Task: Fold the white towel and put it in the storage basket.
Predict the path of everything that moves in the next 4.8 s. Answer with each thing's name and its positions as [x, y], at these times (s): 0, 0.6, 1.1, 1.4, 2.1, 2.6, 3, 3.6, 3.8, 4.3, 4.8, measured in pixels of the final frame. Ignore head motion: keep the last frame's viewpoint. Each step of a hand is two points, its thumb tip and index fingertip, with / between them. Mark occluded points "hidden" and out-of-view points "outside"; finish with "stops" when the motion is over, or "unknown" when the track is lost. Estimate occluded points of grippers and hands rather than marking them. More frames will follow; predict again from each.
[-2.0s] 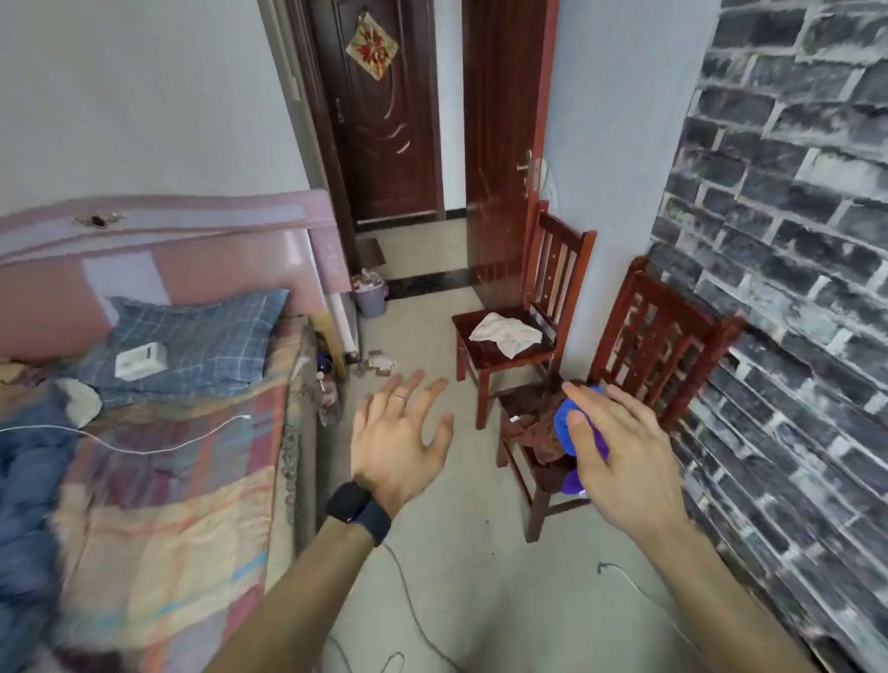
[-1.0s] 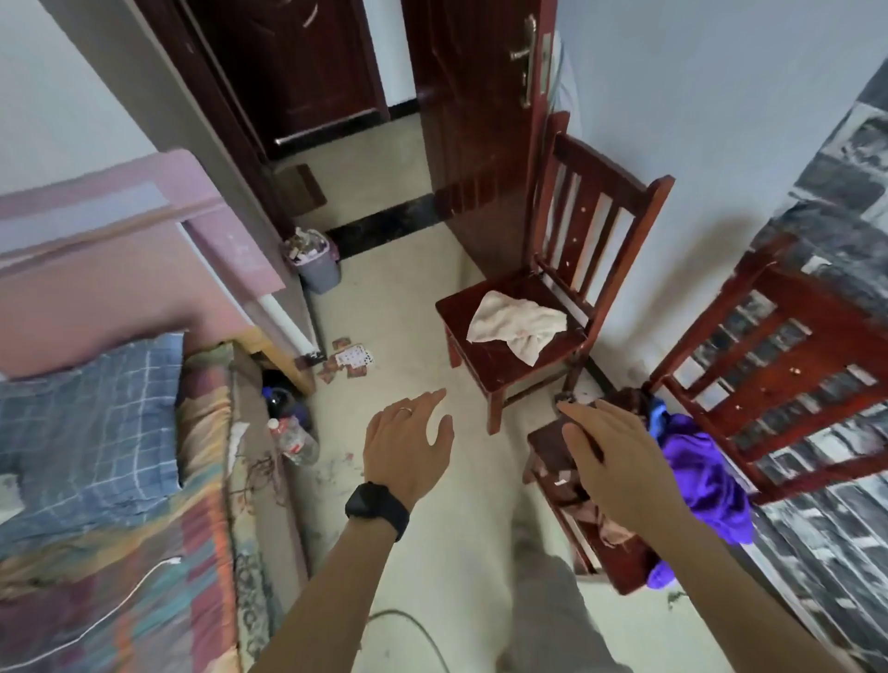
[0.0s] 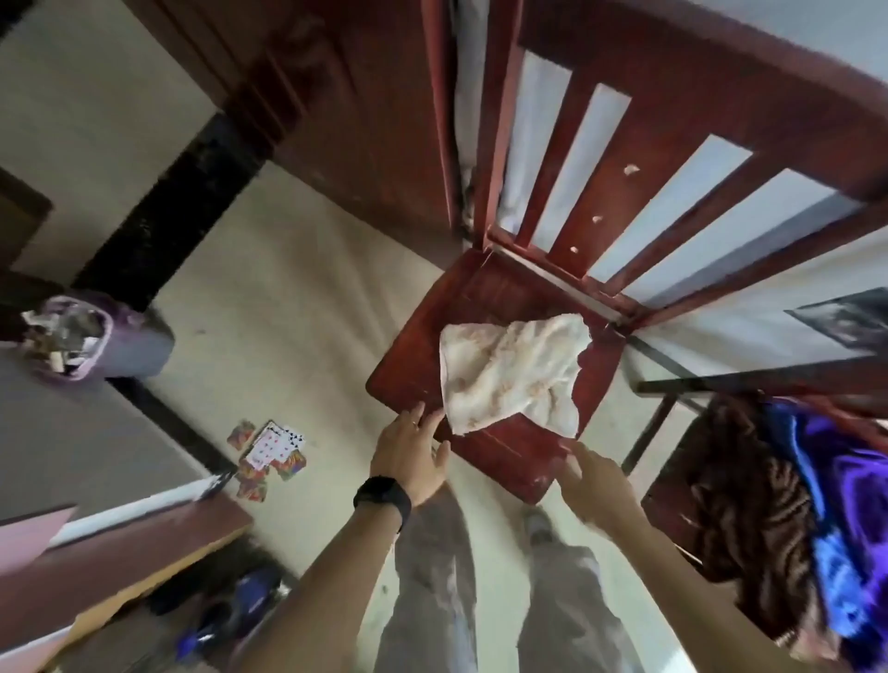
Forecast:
white towel: [513, 370] [506, 370] [561, 477] [606, 665] outside hidden hidden hidden hidden outside [689, 672]
left hand: [445, 441]/[440, 407] [424, 416]/[434, 378] [580, 498]/[607, 418] [730, 652]/[727, 579] unknown
right hand: [557, 463]/[561, 444] [558, 419]/[561, 423] [611, 467]/[601, 444] outside/[729, 620] outside unknown

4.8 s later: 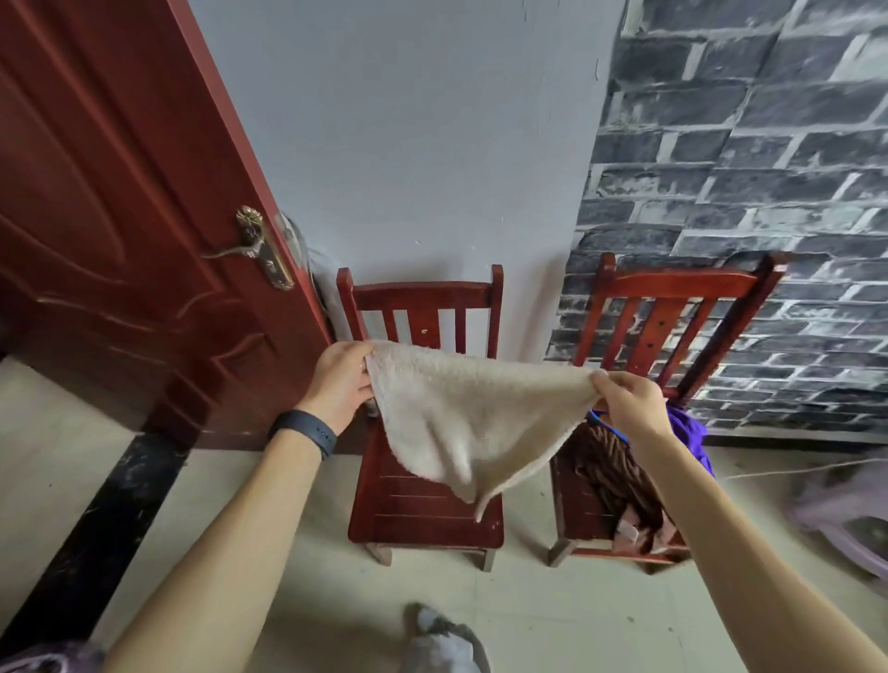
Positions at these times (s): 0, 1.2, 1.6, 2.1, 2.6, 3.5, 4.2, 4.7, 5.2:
white towel: [475, 413] [454, 371] [434, 445] [424, 501] [426, 445] [431, 453] stops
left hand: [373, 344]/[381, 347] [338, 325]/[350, 321] [334, 436]/[341, 434] [342, 446]/[340, 453] [378, 399]/[376, 404] [372, 492]/[368, 502] [370, 497]/[370, 501] [379, 493]/[375, 498] [380, 488]/[377, 494]
right hand: [594, 374]/[586, 386] [564, 316]/[561, 309] [552, 444]/[552, 446] [511, 457]/[509, 457] [486, 406]/[490, 407] [481, 515]/[487, 517] [489, 512]/[491, 515] stops

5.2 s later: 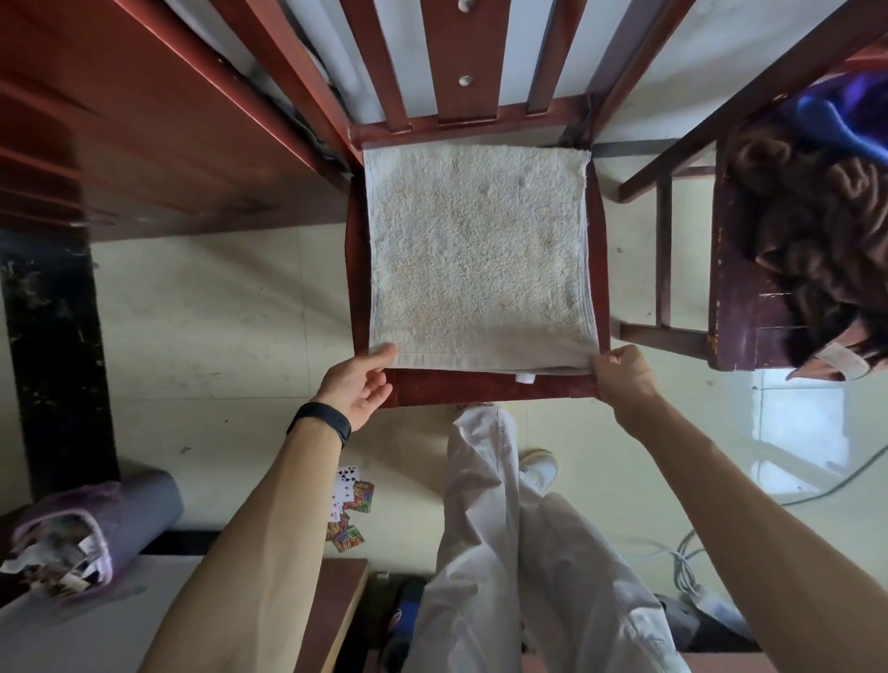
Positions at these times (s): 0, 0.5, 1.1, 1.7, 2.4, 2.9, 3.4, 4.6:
white towel: [480, 260] [497, 344] [651, 608] [683, 665] [509, 434] [458, 154] [476, 303] [476, 307]
left hand: [397, 347]/[393, 347] [354, 379]/[345, 362] [277, 629]/[165, 535] [74, 523]/outside [190, 408]/[223, 403] [171, 157]/[180, 145] [338, 428]/[348, 417] [377, 263]/[369, 264]
right hand: [602, 359]/[602, 361] [699, 381]/[682, 370] outside outside [803, 431]/[810, 381] [791, 112]/[775, 96] [646, 394]/[630, 386] [580, 250]/[581, 253]

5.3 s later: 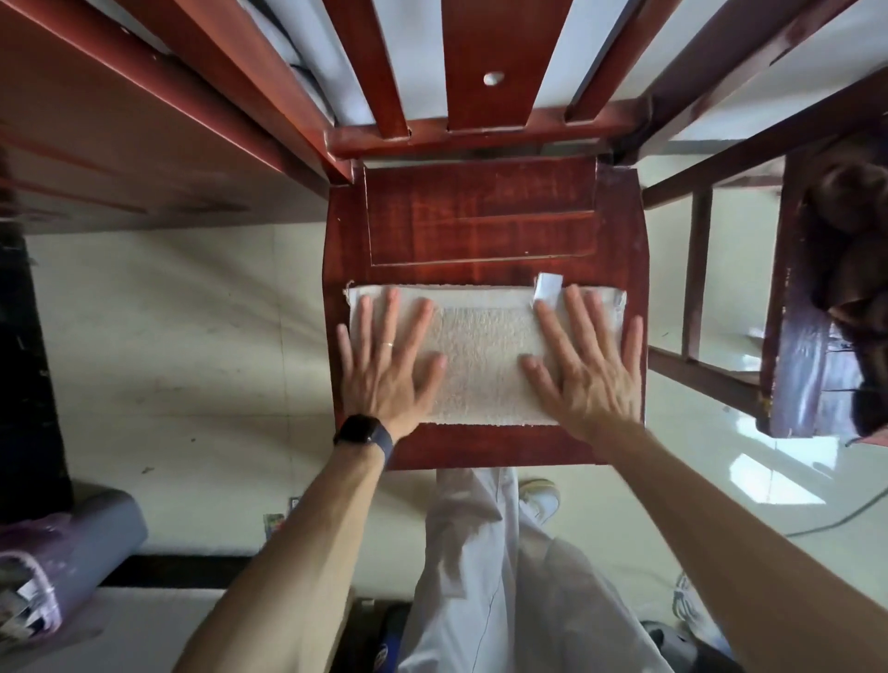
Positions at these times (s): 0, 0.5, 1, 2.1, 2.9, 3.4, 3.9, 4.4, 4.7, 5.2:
white towel: [484, 355] [508, 357] [519, 343] [528, 412] [524, 352] [526, 349] [522, 347] [521, 351] [571, 388] hidden
left hand: [440, 360]/[420, 304] [489, 314]/[536, 275] [458, 434]/[431, 429] [473, 492]/[461, 482] [465, 281]/[456, 294] [512, 360]/[512, 316] [508, 357]/[491, 297] [474, 339]/[460, 332] [514, 354]/[506, 337] unknown
right hand: [529, 355]/[545, 300] [542, 449]/[578, 398] [566, 456]/[583, 450] [604, 502]/[606, 489] [596, 285]/[590, 301] [557, 346]/[570, 318] [544, 344]/[600, 302] [570, 347]/[587, 335] [633, 403]/[635, 372] unknown

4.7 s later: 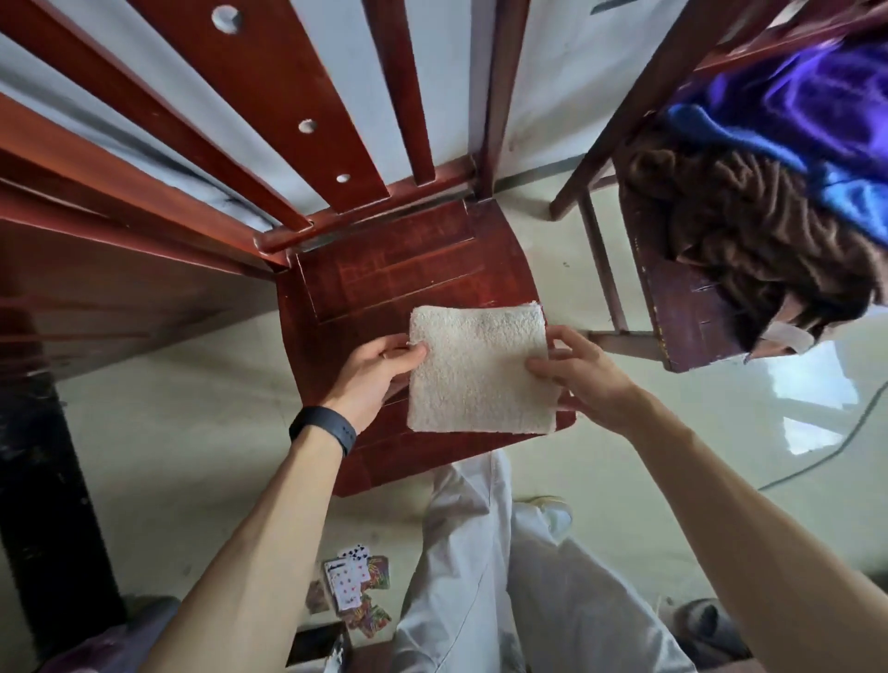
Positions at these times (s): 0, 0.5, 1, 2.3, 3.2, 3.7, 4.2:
white towel: [480, 369] outside hidden hidden outside outside outside
left hand: [427, 354]/[423, 344] outside unknown
right hand: [529, 367]/[527, 344] outside unknown

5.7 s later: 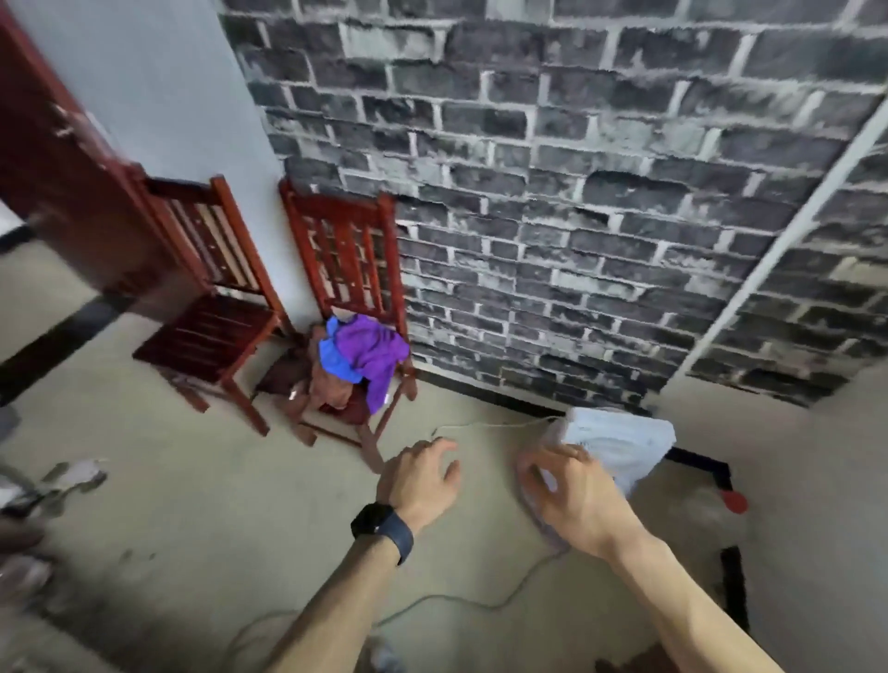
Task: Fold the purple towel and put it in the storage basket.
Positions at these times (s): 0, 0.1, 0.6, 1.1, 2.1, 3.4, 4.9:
purple towel: [375, 352] [375, 352] [375, 352] [375, 352] [364, 343] [202, 283] [150, 293]
left hand: [457, 458]/[459, 439] [386, 438]/[389, 420] [211, 374]/[218, 362] [224, 323]/[229, 318] [299, 346]/[313, 340] [152, 280]/[157, 293] [54, 245]/[48, 252]
right hand: [526, 477]/[512, 469] [446, 442]/[436, 434] [265, 364]/[263, 355] [287, 320]/[288, 319] [341, 305]/[340, 310] [128, 186]/[120, 185] [72, 209]/[72, 208]

